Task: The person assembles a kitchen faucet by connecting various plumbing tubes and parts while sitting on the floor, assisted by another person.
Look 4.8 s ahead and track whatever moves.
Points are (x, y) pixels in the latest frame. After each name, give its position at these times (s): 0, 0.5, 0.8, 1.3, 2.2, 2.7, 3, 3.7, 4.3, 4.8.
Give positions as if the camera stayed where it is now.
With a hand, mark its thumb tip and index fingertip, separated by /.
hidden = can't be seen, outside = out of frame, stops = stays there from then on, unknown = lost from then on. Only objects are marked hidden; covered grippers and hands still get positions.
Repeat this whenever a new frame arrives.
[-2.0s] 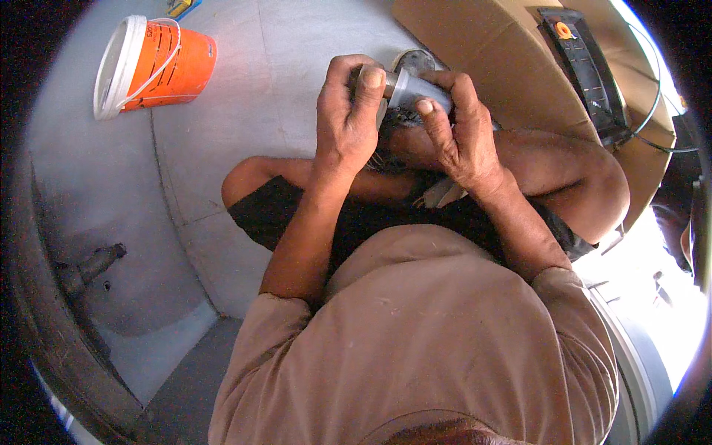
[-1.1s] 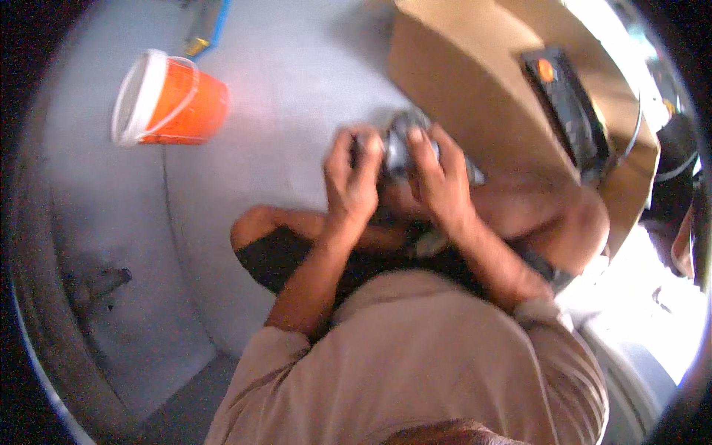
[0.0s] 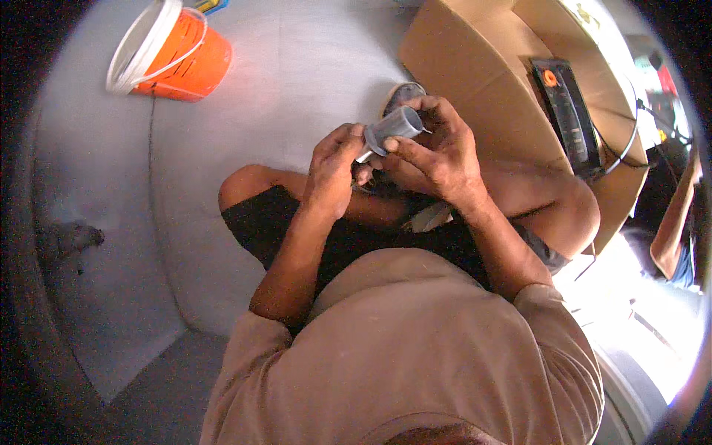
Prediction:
gray plastic sleeve nut: (394, 129) (413, 134) (425, 135) (417, 151) (438, 117) (427, 125) stops
threaded metal tube: (365, 152) (388, 165) (399, 164) (389, 174) (382, 120) (392, 110) stops
black ring washer: hidden (358, 180) (367, 174) (357, 184) (365, 151) (378, 143) (369, 136) (365, 128) stops
left hand: (358, 127)/(375, 140) (381, 147)/(391, 155) (392, 140)/(408, 160) (384, 150)/(399, 171) (368, 114)/(381, 113) (390, 114)/(382, 92) (394, 120)/(381, 93) (400, 123)/(385, 93) (394, 118)/(380, 95) (395, 119)/(383, 96)
right hand: (389, 146)/(404, 111) (428, 140)/(412, 108) (424, 132)/(412, 116) (418, 152)/(414, 139) (442, 123)/(439, 111) (436, 132)/(431, 118) (437, 133)/(431, 116) (444, 124)/(426, 114) (429, 132)/(422, 121) (435, 129)/(428, 122)

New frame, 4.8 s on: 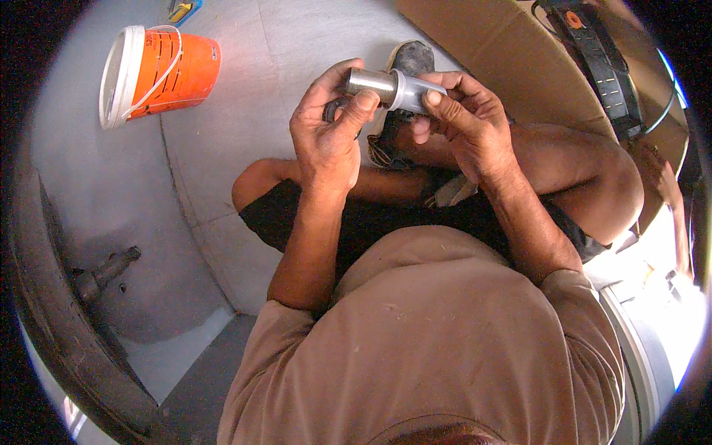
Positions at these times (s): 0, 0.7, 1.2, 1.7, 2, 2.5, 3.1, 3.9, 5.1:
gray plastic sleeve nut: (417, 93) (427, 95) (478, 148) (598, 141) (649, 135) hidden hidden hidden hidden
threaded metal tube: (372, 83) (376, 81) (454, 119) (605, 101) (654, 101) (640, 79) hidden hidden hidden
black ring washer: (338, 115) (362, 111) (419, 144) (544, 36) (587, 20) (598, 22) hidden hidden (598, 70)
black faucet with hoses: hidden (563, 14) (563, 14) (563, 14) (563, 14) (563, 14) (563, 14) (541, 14) hidden
left hand: (373, 93)/(357, 65) (378, 86)/(366, 63) (434, 116)/(434, 78) (508, 3)/(515, 13) outside/(557, 5) (572, 4)/(571, 8) (589, 40)/(585, 46) (527, 8)/(512, 2) unknown
right hand: (429, 94)/(423, 85) (417, 104)/(422, 78) (459, 150)/(460, 116) (619, 117)/(600, 81) (671, 117)/(651, 81) (638, 73)/(634, 56) (591, 63)/(594, 57) (544, 66)/(538, 54) unknown

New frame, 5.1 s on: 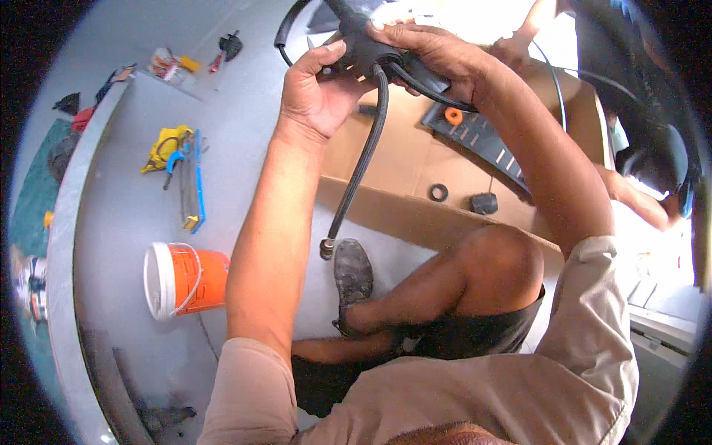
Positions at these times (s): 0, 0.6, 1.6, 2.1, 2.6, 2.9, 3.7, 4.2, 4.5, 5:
gray plastic sleeve nut: (428, 76) hidden (446, 166) (450, 170) (447, 175) hidden hidden (481, 185) stops
threaded metal tube: hidden (429, 142) (416, 137) (419, 131) (421, 137) (461, 118) hidden hidden hidden (461, 204)
black ring washer: (438, 192) (438, 192) (438, 192) (438, 192) (438, 192) (438, 192) hidden hidden (424, 159) (471, 75)
black faucet with hoses: (365, 47) (213, 66) (298, 107) (313, 104) (315, 113) (294, 105) (324, 111) (325, 114) (306, 132) (318, 122)
left hand: (333, 46)/(360, 34) (188, 78)/(221, 41) (261, 106)/(287, 75) (262, 102)/(299, 75) (262, 104)/(299, 74) (262, 111)/(280, 82) (302, 108)/(311, 91) (301, 113)/(314, 95) (297, 124)/(309, 103) (293, 121)/(308, 100)
right hand: (371, 30)/(373, 52) (375, 176)/(328, 141) (362, 165)/(382, 112) (358, 172)/(379, 115) (365, 177)/(383, 119) (448, 91)/(438, 96) (439, 193)/(435, 184) (440, 196)/(440, 190) (431, 166)/(427, 152) (487, 74)/(462, 52)

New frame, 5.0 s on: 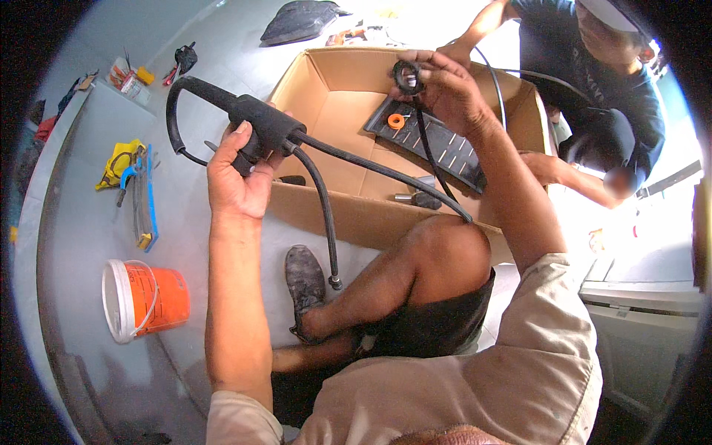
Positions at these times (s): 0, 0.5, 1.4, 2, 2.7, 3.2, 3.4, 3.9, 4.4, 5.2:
black ring washer: (407, 77) (357, 143) (418, 116) (365, 82) (490, 114) (476, 138) (452, 113) (461, 122) (491, 168) (523, 230)
black faucet with hoses: (266, 125) (275, 127) (284, 86) (287, 52) (345, 67) (380, 127) (382, 129) (374, 130) (386, 133) (403, 187)
left hand: (243, 125)/(257, 107) (251, 128)/(263, 108) (264, 86)/(269, 71) (264, 48)/(266, 46) (336, 57)/(336, 55) (378, 108)/(380, 110) (377, 110)/(381, 113) (419, 101)/(436, 105) (373, 78)/(399, 71) (483, 164)/(499, 164)
right hand: (424, 76)/(401, 57) (361, 168)/(375, 86) (441, 103)/(408, 91) (345, 105)/(355, 84) (468, 123)/(459, 99) (464, 150)/(453, 131) (443, 127)/(434, 109) (448, 118)/(441, 113) (456, 113)/(442, 118) (509, 233)/(531, 208)

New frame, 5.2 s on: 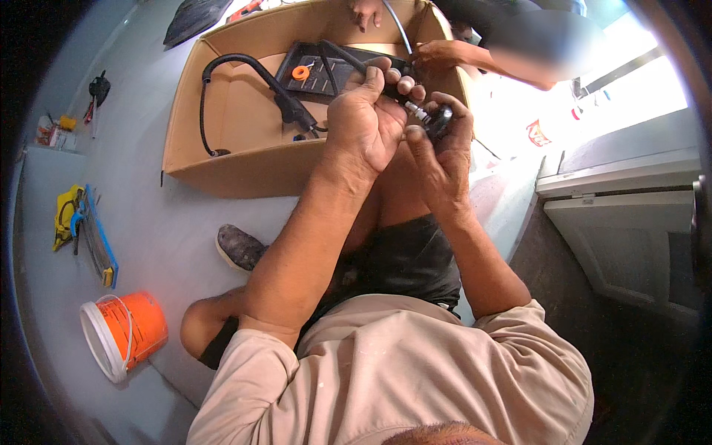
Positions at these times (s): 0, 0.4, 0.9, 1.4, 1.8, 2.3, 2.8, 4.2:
black ring washer: (438, 121) (413, 104) (371, 66) (348, 82) (348, 77) (364, 74) (368, 79) (353, 92)
black faucet with hoses: (295, 111) (288, 111) (283, 107) (277, 91) (274, 81) (284, 96) (293, 97) (289, 97)
left hand: (369, 66)/(387, 61) (398, 85)/(414, 80) (362, 56)/(382, 68) (347, 66)/(358, 72) (322, 97)/(332, 96) (339, 121)/(347, 115) (363, 103)/(361, 102) (346, 89)/(354, 84)
right hand: (418, 122)/(437, 95) (406, 123)/(419, 99) (429, 114)/(424, 97) (401, 135)/(405, 118) (350, 81)/(355, 72) (371, 66)/(372, 74) (370, 68)/(372, 78) (360, 103)/(365, 87)

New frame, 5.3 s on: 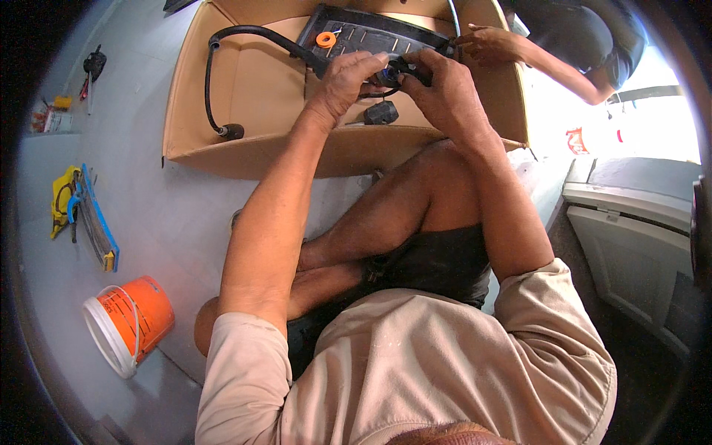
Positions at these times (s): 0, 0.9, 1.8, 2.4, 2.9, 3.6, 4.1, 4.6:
black ring washer: (390, 72) (390, 65) (382, 65) (385, 63) (385, 52) hidden hidden (395, 46)
left hand: (379, 58)/(387, 64) (385, 73)/(386, 75) (386, 76)/(388, 51) (384, 73)/(382, 65) (378, 66)/(378, 61) (372, 49)/(377, 66) (373, 56)/(373, 67) (384, 66)/(389, 50)
right hand: (405, 75)/(407, 65) (406, 68)/(405, 57) (402, 68)/(399, 53) (401, 70)/(399, 54) (398, 62)/(398, 53) (395, 77)/(392, 66) (401, 78)/(400, 61) (423, 64)/(422, 53)

